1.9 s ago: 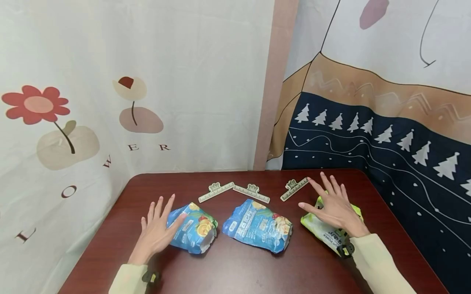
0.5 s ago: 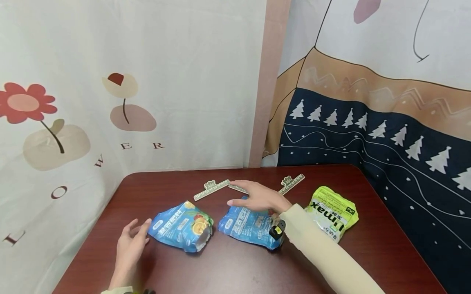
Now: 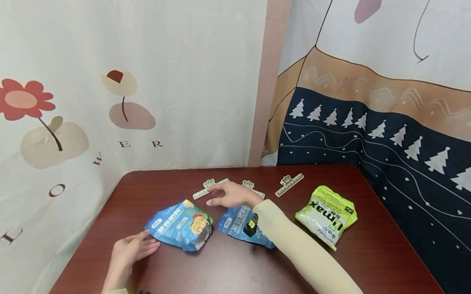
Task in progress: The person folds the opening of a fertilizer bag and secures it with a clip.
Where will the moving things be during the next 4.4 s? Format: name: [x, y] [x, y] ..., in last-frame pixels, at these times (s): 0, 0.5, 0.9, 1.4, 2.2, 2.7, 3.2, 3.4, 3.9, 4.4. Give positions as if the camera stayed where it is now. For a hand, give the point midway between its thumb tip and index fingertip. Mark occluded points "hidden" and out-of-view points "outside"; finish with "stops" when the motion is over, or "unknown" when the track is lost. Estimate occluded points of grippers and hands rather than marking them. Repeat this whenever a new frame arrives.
blue fertilizer bag: [182, 226] [182, 226] [181, 226] [181, 226] [184, 222] [186, 218] [186, 214] [186, 215] [187, 216] [186, 219]
left hand: [137, 235] [146, 237] [149, 238] [149, 238] [150, 224] [153, 209] [156, 201] [156, 202] [157, 208] [157, 207]
right hand: [200, 198] [189, 204] [187, 210] [189, 210] [194, 207] [200, 209] [204, 213] [205, 216] [207, 220] [201, 208]

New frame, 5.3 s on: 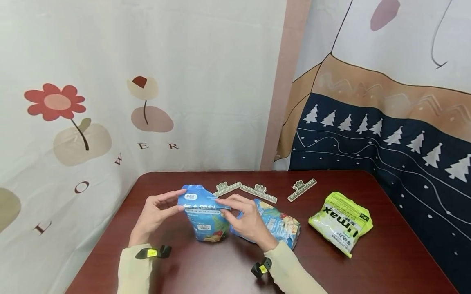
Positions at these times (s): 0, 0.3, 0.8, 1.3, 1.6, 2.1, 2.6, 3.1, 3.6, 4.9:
left hand: [176, 201] [179, 203] [180, 207] [180, 209] [188, 207] [197, 210] [198, 210] [194, 209] [192, 208] [185, 207]
right hand: [212, 207] [212, 207] [213, 211] [212, 211] [210, 210] [200, 210] [201, 210] [204, 210] [206, 210] [209, 210]

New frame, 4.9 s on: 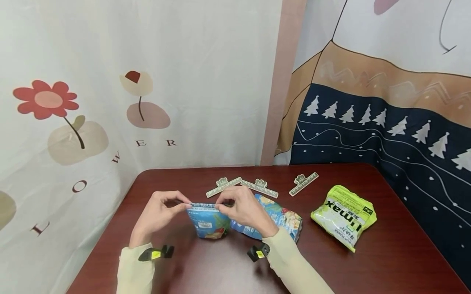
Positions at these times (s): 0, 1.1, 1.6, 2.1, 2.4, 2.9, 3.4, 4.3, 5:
left hand: [184, 205] [181, 207] [177, 207] stops
right hand: [208, 208] [214, 209] [218, 210] [217, 210] [217, 208] [223, 190] [219, 188] [213, 186] [216, 182]

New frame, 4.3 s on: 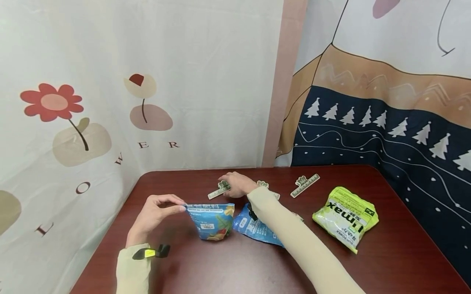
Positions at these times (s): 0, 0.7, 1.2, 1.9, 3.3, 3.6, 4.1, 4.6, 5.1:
pale green bag clip: [222, 189] [222, 189] [221, 190] [217, 189] [223, 189] [223, 190] [222, 190] [221, 191] [216, 198]

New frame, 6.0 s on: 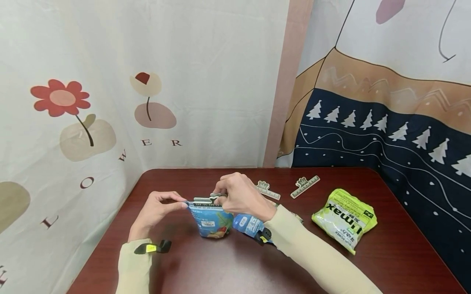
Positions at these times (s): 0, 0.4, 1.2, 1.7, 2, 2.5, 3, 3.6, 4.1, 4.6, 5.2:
pale green bag clip: [212, 202] [208, 202] [203, 203] [202, 203] [204, 203] [206, 203] [207, 202] [206, 199] [204, 194] [206, 195] [210, 201]
right hand: [208, 199] [203, 201] [197, 201] [195, 202] [195, 203] [207, 194] [218, 209] [218, 206] [216, 199] [215, 200] [220, 204]

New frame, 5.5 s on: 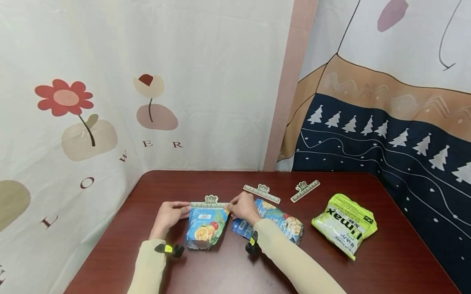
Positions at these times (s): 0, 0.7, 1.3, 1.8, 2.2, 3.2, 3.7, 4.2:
left hand: [183, 207] [185, 192] [223, 211] [238, 238] [242, 238] [243, 233] [242, 219] [242, 205]
right hand: [220, 207] [226, 202] [244, 197] [252, 201] [254, 203] [259, 198] [269, 191] [278, 188]

